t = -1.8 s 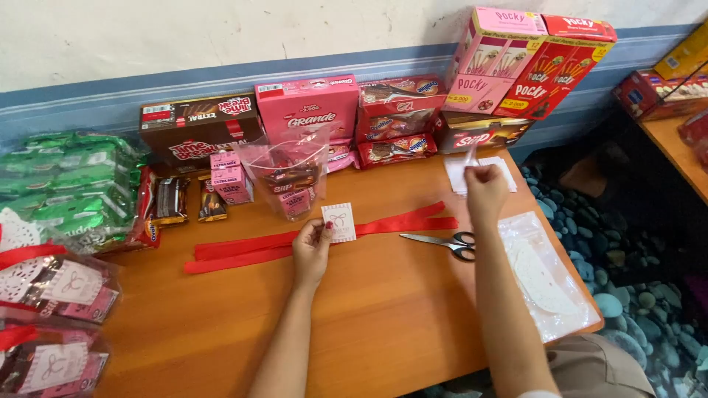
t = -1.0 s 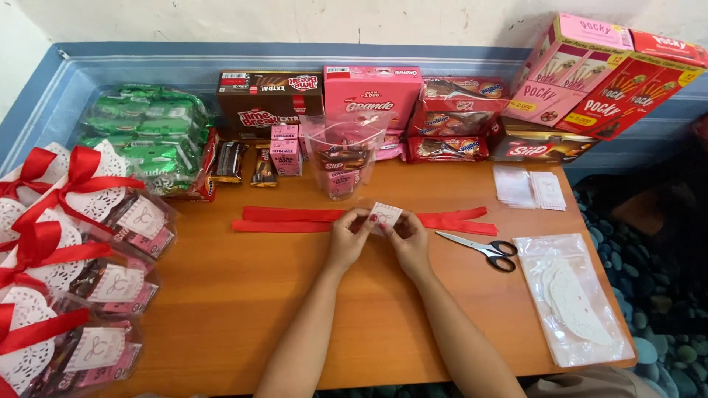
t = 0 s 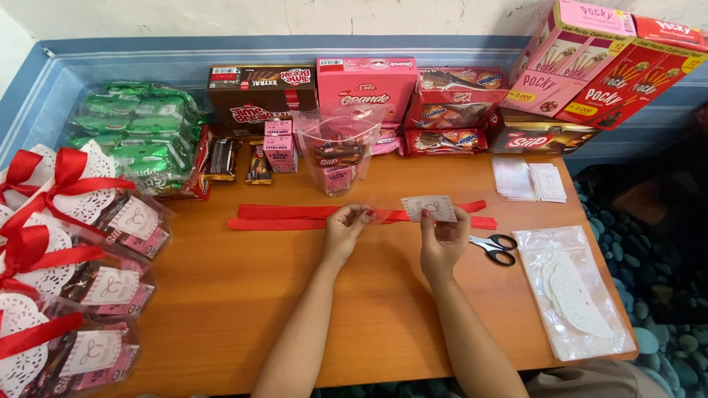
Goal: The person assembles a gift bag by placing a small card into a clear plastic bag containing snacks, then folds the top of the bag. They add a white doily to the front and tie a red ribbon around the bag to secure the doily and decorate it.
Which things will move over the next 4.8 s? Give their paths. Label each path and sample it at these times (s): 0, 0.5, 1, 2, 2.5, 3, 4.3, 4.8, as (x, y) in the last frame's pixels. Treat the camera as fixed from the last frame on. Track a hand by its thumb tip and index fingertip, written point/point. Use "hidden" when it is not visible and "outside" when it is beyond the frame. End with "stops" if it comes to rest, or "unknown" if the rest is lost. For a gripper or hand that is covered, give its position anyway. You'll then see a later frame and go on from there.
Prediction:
small white card with bow print: (428, 208) (420, 212) (411, 210) (396, 217) (390, 216) (387, 215) (382, 214) (396, 212)
small clear plastic card sleeve: (378, 216) (385, 216) (386, 217) (385, 217) (386, 216) (387, 215) (382, 214) (396, 212)
left hand: (371, 211)/(371, 209) (382, 220)/(380, 215) (383, 220)/(381, 217) (384, 222)/(383, 208) (380, 218)/(373, 202) (379, 219)/(374, 205) (377, 218)/(366, 201) (337, 193)/(294, 171)
right hand: (423, 213)/(444, 209) (418, 217)/(447, 212) (417, 215)/(436, 205) (394, 220)/(398, 221) (394, 220)/(400, 219) (390, 219)/(392, 216) (386, 219)/(388, 216) (402, 217)/(402, 220)

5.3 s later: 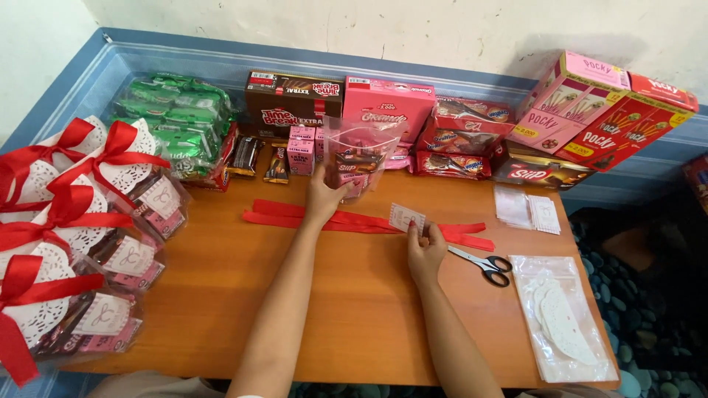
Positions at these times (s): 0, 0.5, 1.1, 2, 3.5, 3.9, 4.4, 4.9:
small white card with bow print: (406, 219) (423, 222) (463, 202) (379, 241) hidden hidden hidden hidden
small clear plastic card sleeve: (406, 219) (423, 222) (463, 202) (379, 241) hidden hidden hidden hidden
clear zip bag of snacks: (357, 161) (371, 231) (374, 241) (367, 245) stops
left hand: (355, 187)/(336, 161) (368, 255)/(350, 232) (376, 276)/(358, 241) (373, 280)/(353, 231) (379, 281)/(358, 238) (376, 281)/(356, 235) stops
right hand: (412, 224)/(412, 227) (426, 229)/(426, 233) (471, 215)/(472, 215) (378, 248)/(385, 234) (393, 264)/(401, 256) (395, 264)/(402, 256) (396, 267)/(397, 258) (396, 267)/(396, 263)

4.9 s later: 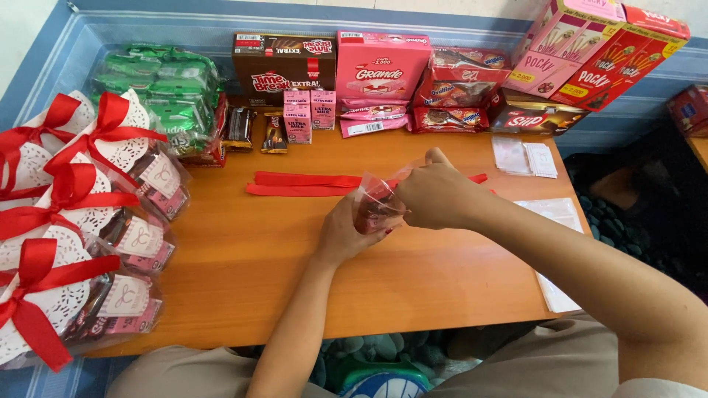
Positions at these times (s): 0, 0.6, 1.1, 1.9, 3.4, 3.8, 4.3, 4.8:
clear zip bag of snacks: (379, 205) (380, 204) (379, 204) (393, 200) (389, 197) stops
left hand: (388, 235)/(366, 191) (388, 234)/(363, 190) (390, 234)/(367, 192) (395, 232)/(378, 198) (383, 194)/(378, 188) (386, 191)/(383, 186) (383, 190)/(379, 191) (383, 196)/(376, 199)
right hand: (412, 216)/(410, 213) (410, 219)/(416, 214) (412, 219)/(419, 212) (399, 221)/(416, 177) (396, 201)/(401, 193) (396, 191)/(399, 187) (411, 186)/(401, 192) (415, 186)/(410, 200)

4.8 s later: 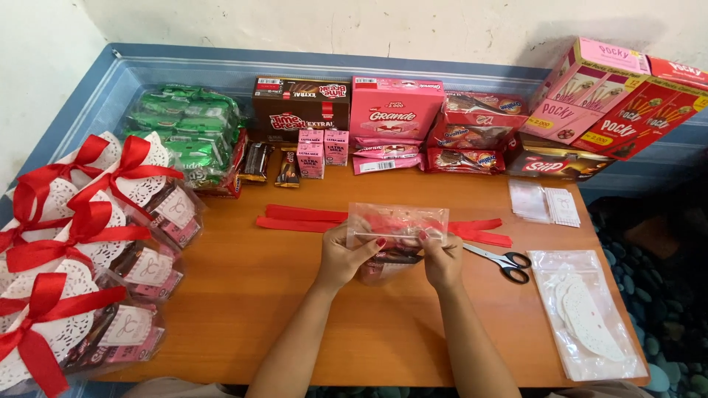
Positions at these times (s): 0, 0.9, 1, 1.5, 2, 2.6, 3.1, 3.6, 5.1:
left hand: (384, 246)/(376, 248) (367, 231)/(364, 238) (368, 232)/(363, 240) (367, 231)/(357, 243) (370, 236)/(369, 234) (373, 231)/(374, 235) (377, 237)/(375, 239) (378, 237)/(378, 236) (383, 244)/(379, 243)
right hand: (419, 235)/(413, 249) (398, 237)/(403, 237) (401, 237)/(404, 238) (399, 237)/(402, 236) (400, 238)/(404, 237) (398, 237)/(401, 237) (395, 238)/(399, 238) (395, 240)/(398, 240) (389, 246)/(395, 245)

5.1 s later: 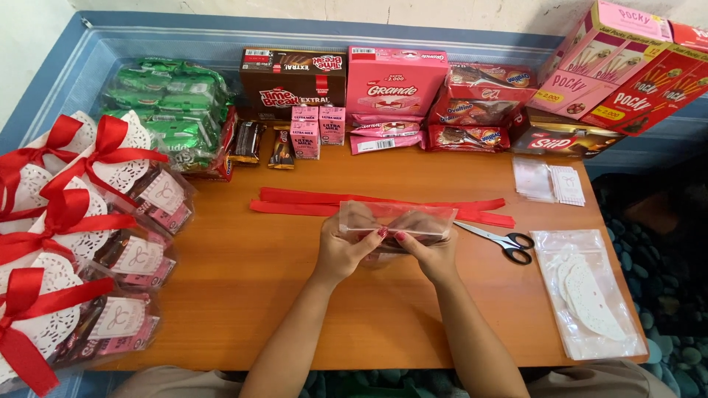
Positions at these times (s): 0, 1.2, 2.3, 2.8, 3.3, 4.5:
right hand: (390, 233)/(396, 232) (389, 234)/(394, 237) (395, 232)/(398, 234) (399, 231)/(403, 236) (406, 228)/(407, 233) (414, 224)/(422, 233)

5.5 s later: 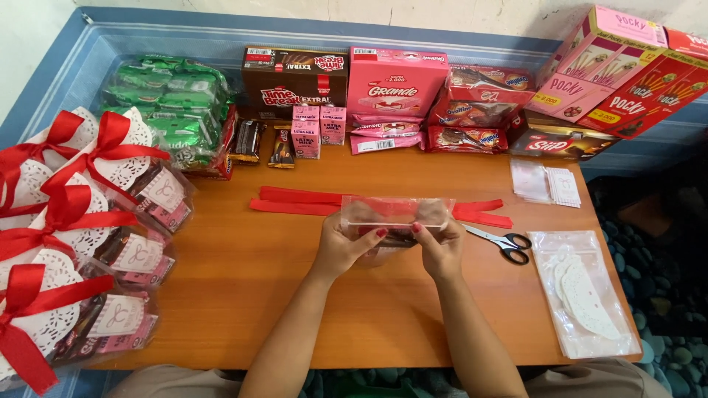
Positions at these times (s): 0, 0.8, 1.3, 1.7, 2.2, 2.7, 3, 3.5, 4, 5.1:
folded white paper doily: (586, 297) (586, 297) (586, 297) (586, 297) (586, 297) (586, 297) (586, 297) (586, 297) (576, 284) (550, 207)
left hand: (386, 230)/(384, 219) (374, 224)/(370, 228) (350, 239)/(381, 217) (368, 237)/(386, 213) (371, 242)/(377, 200) (370, 238)/(381, 211) (369, 239)/(379, 215) (366, 238)/(370, 208) (369, 235)/(375, 204) (365, 236)/(369, 212)
right hand: (415, 224)/(418, 232) (411, 222)/(409, 227) (428, 228)/(409, 227) (422, 220)/(419, 232) (425, 222)/(418, 233) (456, 212)/(422, 229) (450, 207)/(436, 228) (523, 200)/(519, 191) (588, 273)/(614, 278) (551, 208)/(570, 193)

